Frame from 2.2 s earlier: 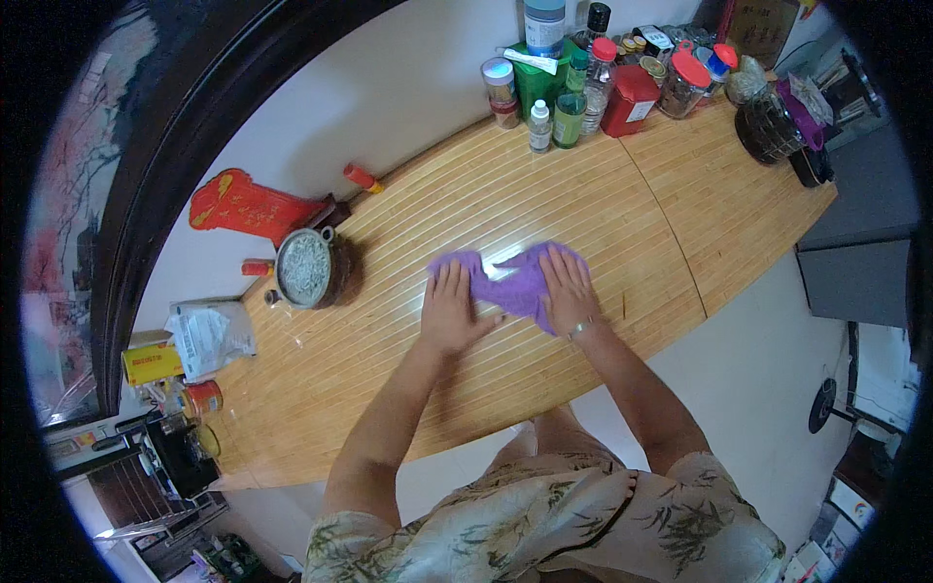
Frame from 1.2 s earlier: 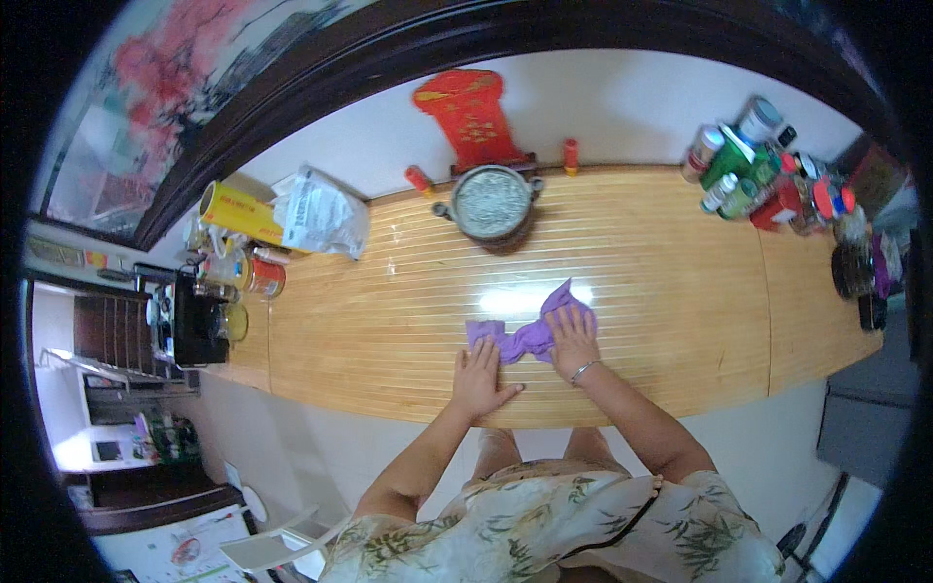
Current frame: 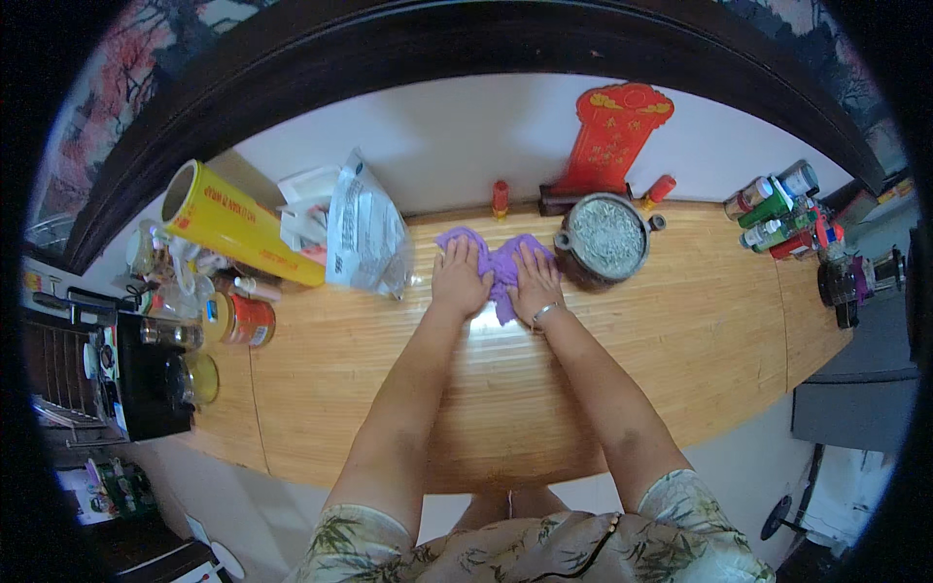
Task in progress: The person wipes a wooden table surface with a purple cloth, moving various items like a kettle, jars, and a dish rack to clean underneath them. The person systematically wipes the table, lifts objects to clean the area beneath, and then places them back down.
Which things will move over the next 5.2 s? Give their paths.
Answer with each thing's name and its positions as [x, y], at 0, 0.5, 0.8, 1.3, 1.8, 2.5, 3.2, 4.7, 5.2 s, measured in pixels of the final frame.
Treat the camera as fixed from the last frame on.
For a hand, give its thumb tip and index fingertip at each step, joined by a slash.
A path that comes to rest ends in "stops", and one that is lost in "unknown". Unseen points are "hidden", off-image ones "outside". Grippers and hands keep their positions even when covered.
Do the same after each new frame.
purple cloth: [499, 262] [482, 409] [455, 314] [471, 390] [421, 381] [367, 388] [297, 380] [276, 421] [307, 448]
left hand: [492, 274]/[470, 241] [472, 451]/[445, 409] [454, 353]/[417, 319] [473, 422]/[438, 386] [409, 399]/[381, 378] [355, 410]/[337, 379] [291, 397]/[271, 375] [263, 446]/[251, 416] [305, 483]/[287, 444]
right hand: [511, 288]/[518, 253] [511, 415]/[494, 379] [477, 323]/[472, 287] [496, 383]/[486, 350] [440, 391]/[436, 351] [384, 417]/[379, 383] [311, 400]/[305, 368] [294, 431]/[293, 403] [335, 465]/[322, 442]

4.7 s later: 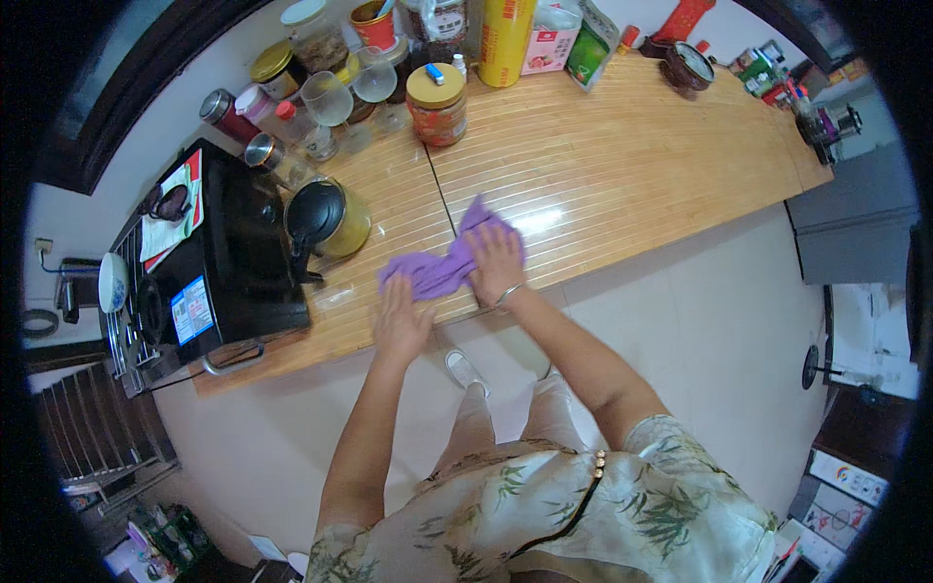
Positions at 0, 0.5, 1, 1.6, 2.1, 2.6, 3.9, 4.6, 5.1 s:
purple cloth: [448, 265] [498, 283] [509, 275] [490, 266] [488, 277] [451, 288] [484, 272] [511, 271] [533, 263]
left hand: [432, 310]/[403, 277] [501, 334]/[470, 288] [502, 334]/[472, 297] [435, 281]/[406, 246] [487, 268]/[469, 221] [438, 270]/[433, 229] unknown
right hand: [471, 273]/[469, 233] [533, 294]/[520, 262] [527, 276]/[516, 243] [518, 277]/[533, 247] [517, 304]/[547, 312] [479, 290]/[507, 309] [536, 267]/[563, 299] [586, 254]/[605, 288] [602, 243]/[624, 275]

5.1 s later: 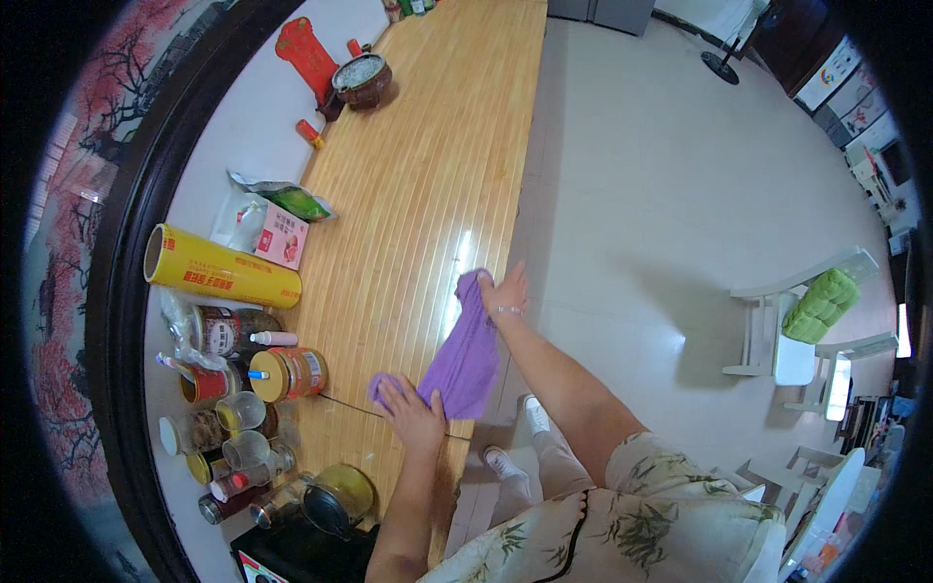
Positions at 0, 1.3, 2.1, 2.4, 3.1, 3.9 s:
purple cloth: [461, 359] [486, 256] [512, 155] [514, 136] [469, 236] [453, 310]
left hand: [434, 395]/[395, 376] [467, 268]/[439, 242] [494, 168]/[469, 146] [497, 141]/[474, 122] [448, 259]/[415, 242] [433, 343]/[397, 331]
right hand: [479, 280]/[522, 268] [508, 191]/[512, 207] [524, 110]/[527, 127] [529, 91]/[533, 111] [489, 194]/[510, 205] [470, 304]/[464, 289]

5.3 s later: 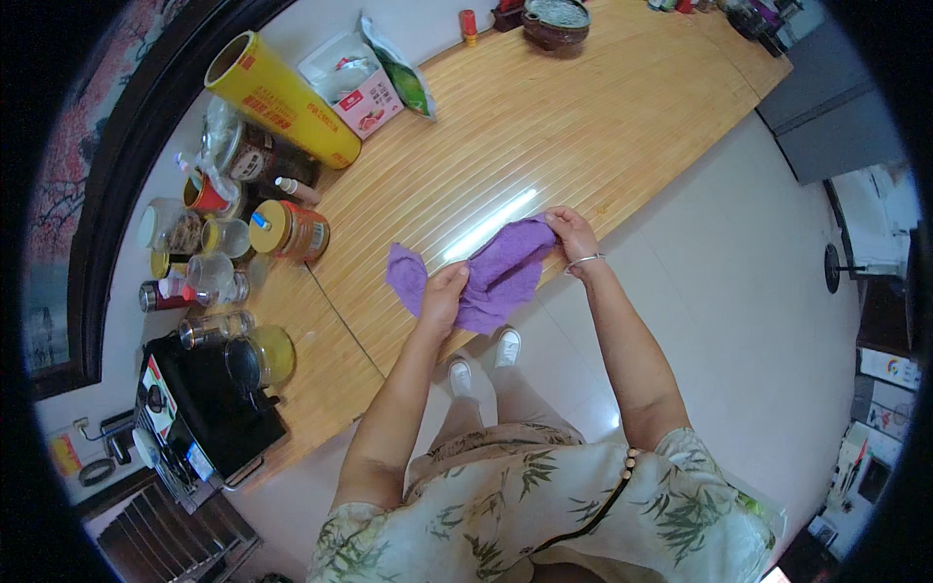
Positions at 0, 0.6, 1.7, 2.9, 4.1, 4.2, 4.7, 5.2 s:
purple cloth: [488, 274] [475, 277] [437, 353] [427, 362] [433, 349] [426, 356] [443, 347] [418, 366]
left hand: [464, 268]/[472, 262] [417, 285]/[409, 263] [389, 372]/[383, 366] [378, 385]/[372, 385] [382, 376]/[375, 371] [383, 374]/[376, 370] [381, 376]/[374, 371] [367, 388]/[360, 381]
right hand: [545, 214]/[542, 214] [507, 278]/[514, 254] [476, 347]/[469, 323] [471, 320]/[472, 318] [496, 305]/[496, 303] [476, 319]/[481, 316] [447, 319]/[492, 325] [443, 343]/[469, 343]

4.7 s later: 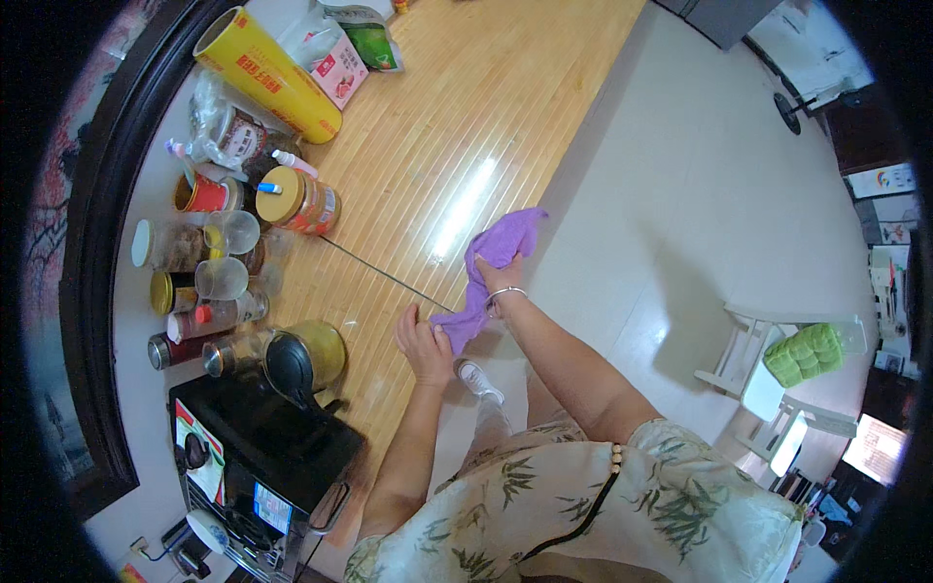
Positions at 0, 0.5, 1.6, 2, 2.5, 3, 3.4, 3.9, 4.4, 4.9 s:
purple cloth: [485, 274] [470, 304] [447, 332] [427, 372] [425, 389] [430, 375] [434, 374] [431, 378] [425, 386] [409, 420]
left hand: [439, 327]/[429, 326] [429, 349]/[418, 345] [414, 368]/[404, 363] [404, 404]/[393, 397] [404, 413]/[396, 410] [405, 405]/[395, 406] [409, 404]/[401, 404] [408, 403]/[401, 404] [409, 403]/[401, 402] [402, 444]/[395, 442]
right hand: [476, 249]/[519, 243] [483, 273]/[506, 268] [469, 295]/[478, 291] [441, 339]/[449, 334] [447, 358]/[451, 349] [460, 318]/[465, 316] [456, 326]/[465, 321] [454, 332]/[464, 326] [448, 346]/[454, 339] [424, 389]/[429, 379]

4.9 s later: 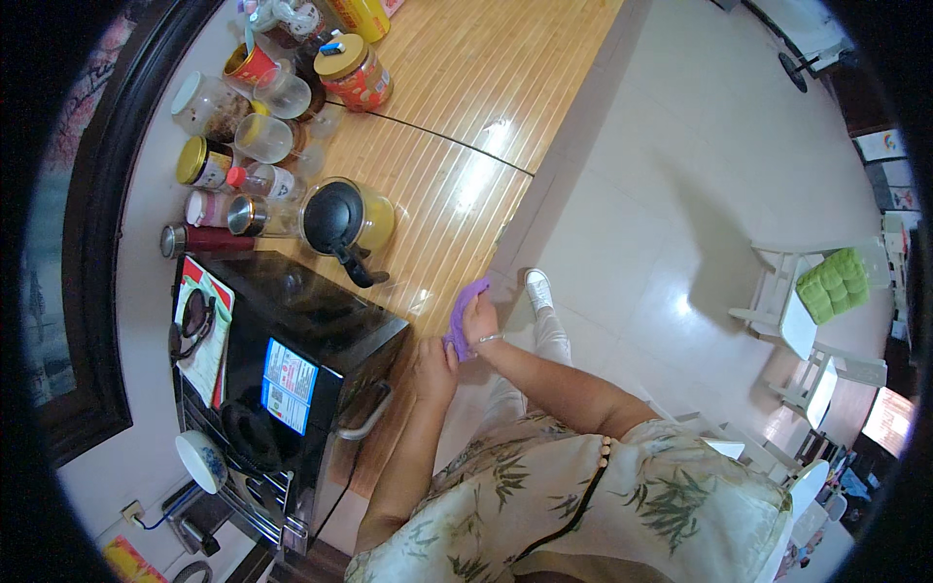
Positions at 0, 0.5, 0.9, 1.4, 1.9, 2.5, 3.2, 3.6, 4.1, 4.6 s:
purple cloth: [459, 316] [464, 305] [479, 286] [472, 301] [473, 295] [484, 254] [484, 259] [487, 263] [487, 253] [494, 254]
left hand: [453, 342]/[444, 342] [448, 346]/[441, 344] [456, 335]/[448, 335] [447, 349]/[443, 351] [446, 349]/[440, 347] [462, 312]/[455, 314] [457, 312]/[451, 315] [457, 311]/[450, 313] [453, 306]/[446, 308] [448, 308]/[442, 312]
right hand: [477, 281]/[480, 275] [483, 259]/[495, 253] [500, 240]/[506, 240] [490, 253]/[500, 248] [495, 239]/[507, 234] [485, 220]/[536, 210] [492, 199]/[553, 188] [495, 218]/[553, 204] [522, 190]/[558, 185] [543, 196]/[519, 200]

